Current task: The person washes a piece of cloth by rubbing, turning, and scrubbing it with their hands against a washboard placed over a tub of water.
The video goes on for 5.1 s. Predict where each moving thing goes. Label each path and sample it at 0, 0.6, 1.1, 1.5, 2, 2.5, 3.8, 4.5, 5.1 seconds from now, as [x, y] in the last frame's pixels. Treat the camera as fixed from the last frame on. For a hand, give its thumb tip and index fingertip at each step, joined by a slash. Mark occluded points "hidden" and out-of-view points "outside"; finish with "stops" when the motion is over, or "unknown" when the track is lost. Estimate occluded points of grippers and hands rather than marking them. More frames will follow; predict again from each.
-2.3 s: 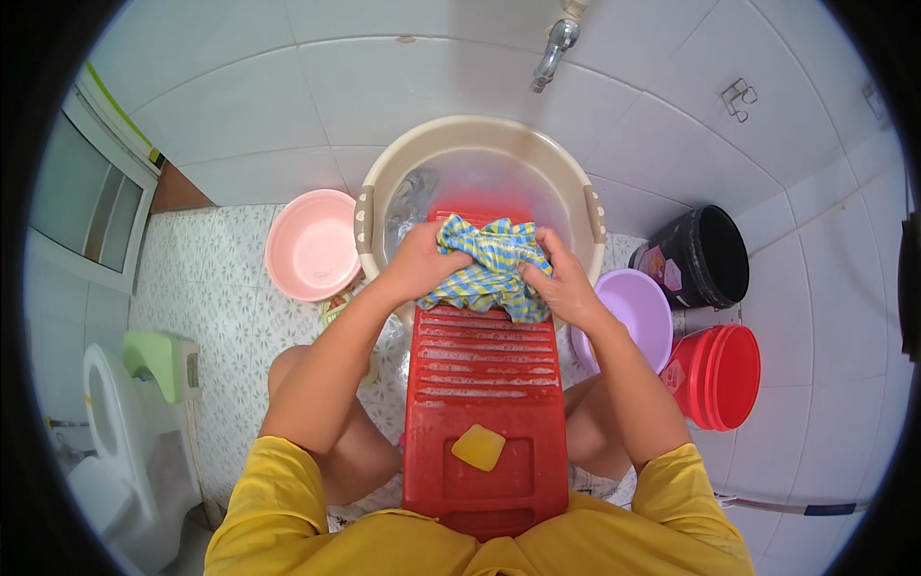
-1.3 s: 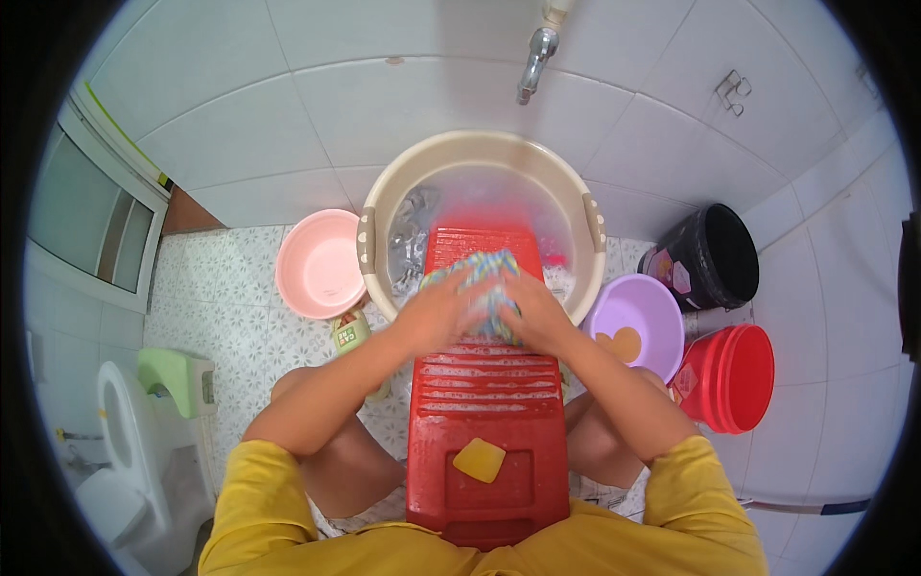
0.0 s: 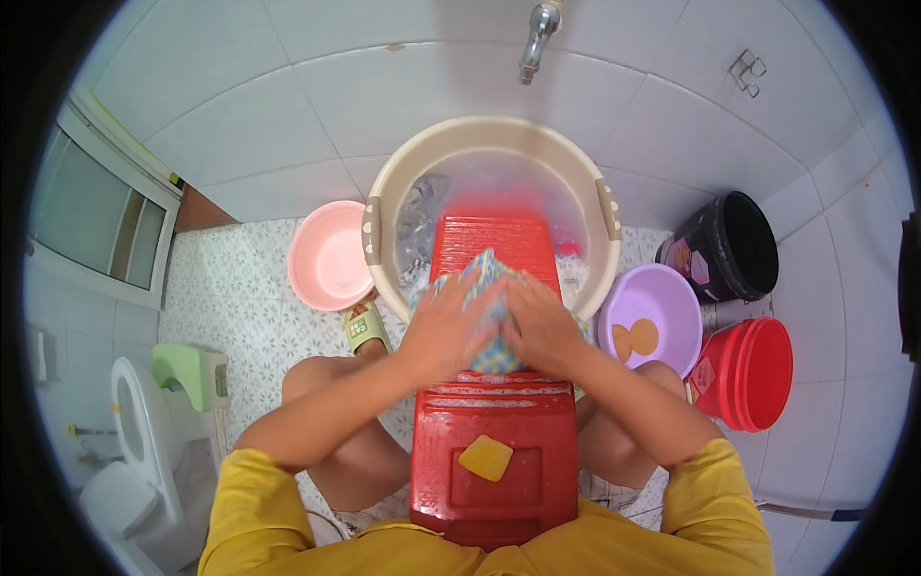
blue and yellow checkered cloth: [485, 310] [492, 293] [493, 263] [496, 306] [500, 259] [495, 283] [485, 246] [491, 279] [492, 317]
left hand: [491, 322]/[498, 276] [492, 313]/[491, 263] [492, 248]/[484, 208] [490, 353]/[501, 300] [465, 280]/[468, 233] [487, 322]/[475, 300] [475, 236]/[464, 211] [498, 295]/[485, 266] [499, 361]/[491, 322]
right hand: [502, 320]/[500, 284] [504, 305]/[507, 270] [497, 238]/[503, 211] [515, 329]/[511, 284] [532, 246]/[544, 238] [491, 261]/[505, 229] [496, 257]/[490, 228] [498, 288]/[508, 257] [518, 319]/[518, 285]

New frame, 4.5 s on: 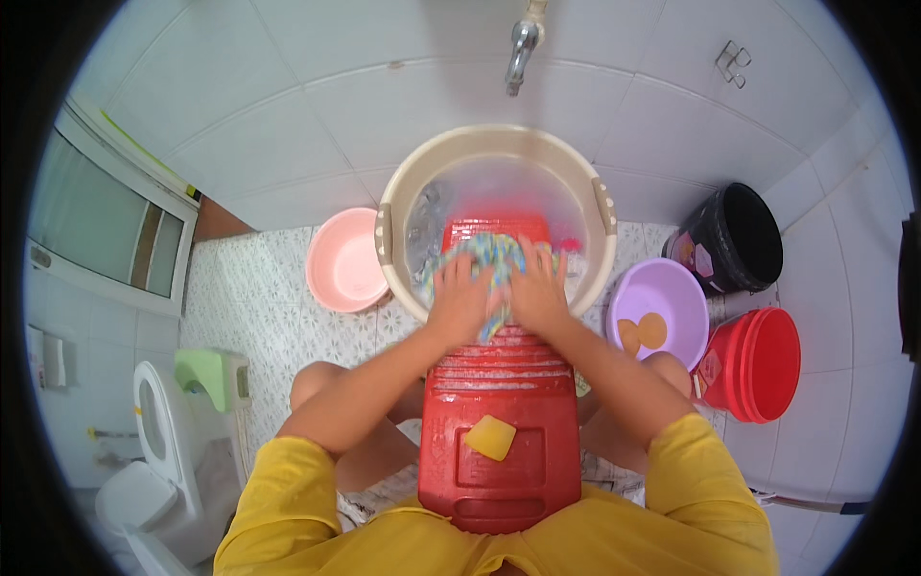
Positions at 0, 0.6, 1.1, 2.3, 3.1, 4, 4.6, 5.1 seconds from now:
blue and yellow checkered cloth: [497, 276] [495, 309] [499, 260] [498, 303] [502, 291] [497, 260] [503, 311] [498, 291]
left hand: [503, 291]/[490, 265] [501, 348]/[494, 313] [504, 245]/[490, 221] [492, 339]/[490, 300] [502, 312]/[501, 273] [497, 262]/[489, 239] [505, 317]/[508, 289] [507, 314]/[488, 267]
right hand: [503, 284]/[512, 256] [520, 311]/[520, 280] [508, 239]/[512, 219] [514, 326]/[512, 304] [513, 302]/[516, 271] [501, 256]/[511, 232] [516, 327]/[510, 300] [506, 310]/[510, 276]

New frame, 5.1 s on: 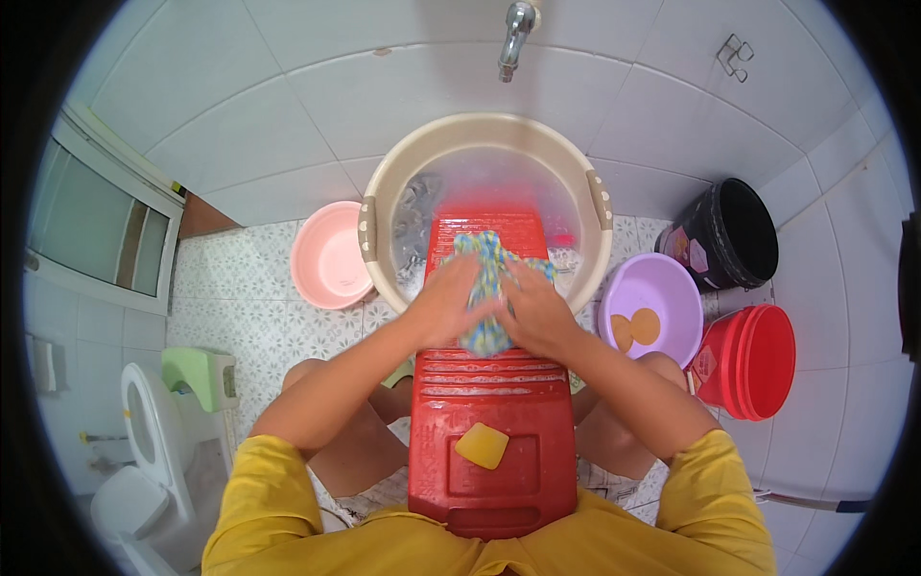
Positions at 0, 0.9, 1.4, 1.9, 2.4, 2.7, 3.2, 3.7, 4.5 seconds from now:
blue and yellow checkered cloth: [489, 288] [501, 308] [485, 260] [488, 245] [497, 300] [487, 250] [492, 272] [500, 313] [495, 325]
left hand: [498, 313]/[479, 262] [506, 339]/[500, 284] [489, 261]/[490, 232] [491, 249]/[483, 209] [496, 326]/[493, 279] [488, 259]/[481, 227] [494, 281]/[485, 242] [494, 351]/[493, 305] [491, 356]/[492, 311]
right hand: [498, 308]/[501, 272] [514, 331]/[512, 298] [489, 263]/[496, 243] [494, 241]/[502, 217] [502, 304]/[506, 276] [493, 249]/[503, 239] [497, 272]/[502, 242] [509, 334]/[513, 301] [505, 337]/[510, 306]

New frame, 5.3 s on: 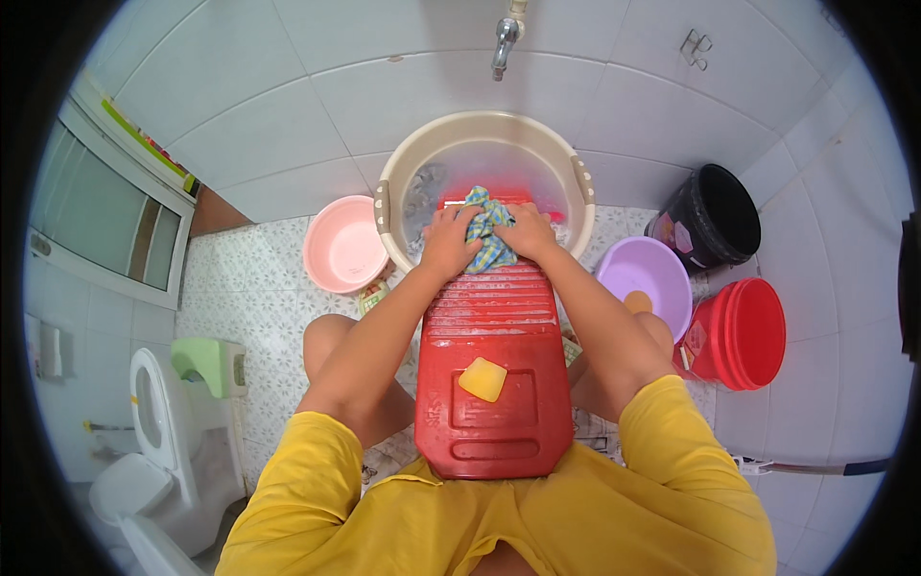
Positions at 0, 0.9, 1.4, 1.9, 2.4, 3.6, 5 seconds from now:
blue and yellow checkered cloth: [486, 232] [488, 274] [488, 257] [489, 234] [490, 249] [488, 250] [493, 274]
left hand: [480, 241]/[476, 207] [488, 298]/[488, 266] [486, 272]/[483, 237] [487, 220]/[474, 197] [476, 244]/[468, 248] [473, 258]/[483, 225] [488, 268]/[473, 247]
right hand: [495, 231]/[513, 208] [502, 287]/[504, 266] [498, 260]/[500, 238] [497, 214]/[509, 198] [509, 217]/[512, 230] [505, 251]/[495, 223] [502, 265]/[519, 266]

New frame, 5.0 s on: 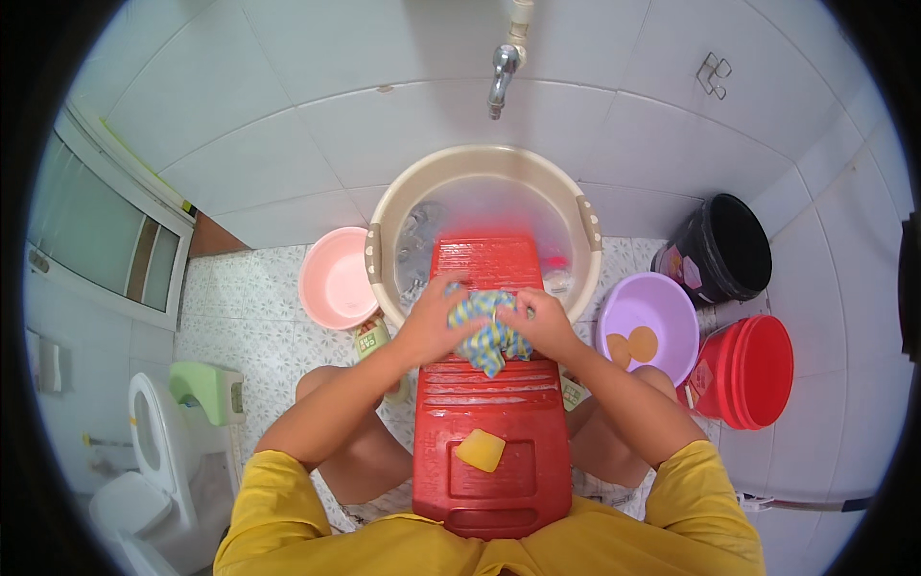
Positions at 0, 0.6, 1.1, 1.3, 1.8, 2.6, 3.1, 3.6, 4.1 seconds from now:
blue and yellow checkered cloth: [489, 327] [478, 337] [476, 295] [481, 322] [478, 317] [498, 275] [484, 298] [480, 310] [480, 271]
left hand: [483, 322]/[468, 298] [476, 340]/[482, 296] [475, 298]/[485, 265] [478, 380]/[495, 335] [477, 348]/[493, 311] [480, 287]/[478, 256] [476, 282]/[477, 259] [474, 293]/[469, 268] [442, 265]/[439, 248]
right hand: [499, 317]/[518, 317] [506, 336]/[493, 299] [495, 292]/[495, 265] [510, 347]/[504, 311] [510, 332]/[505, 303] [498, 234]/[504, 228] [483, 297]/[495, 269] [487, 354]/[491, 326] [479, 250]/[469, 245]

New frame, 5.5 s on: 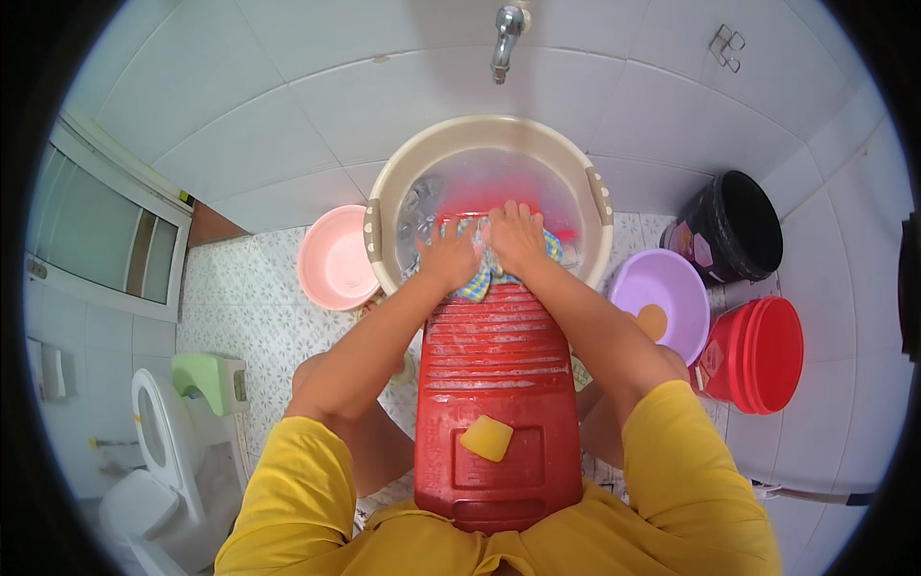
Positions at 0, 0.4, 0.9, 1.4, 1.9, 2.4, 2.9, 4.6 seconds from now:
blue and yellow checkered cloth: [486, 259] [485, 292] [479, 272] [479, 267] [481, 276] [488, 296] [486, 299] [484, 273]
left hand: [476, 252]/[468, 222] [476, 313]/[479, 271] [468, 301]/[468, 279] [462, 242]/[453, 233] [474, 258]/[472, 232] [480, 316]/[481, 293] [474, 325]/[483, 280] [479, 311]/[472, 254]
right hand: [489, 230]/[498, 222] [480, 290]/[488, 274] [494, 272]/[506, 257] [477, 242]/[479, 212] [487, 252]/[492, 223] [495, 312]/[502, 281] [494, 324]/[489, 294] [516, 269]/[521, 250]

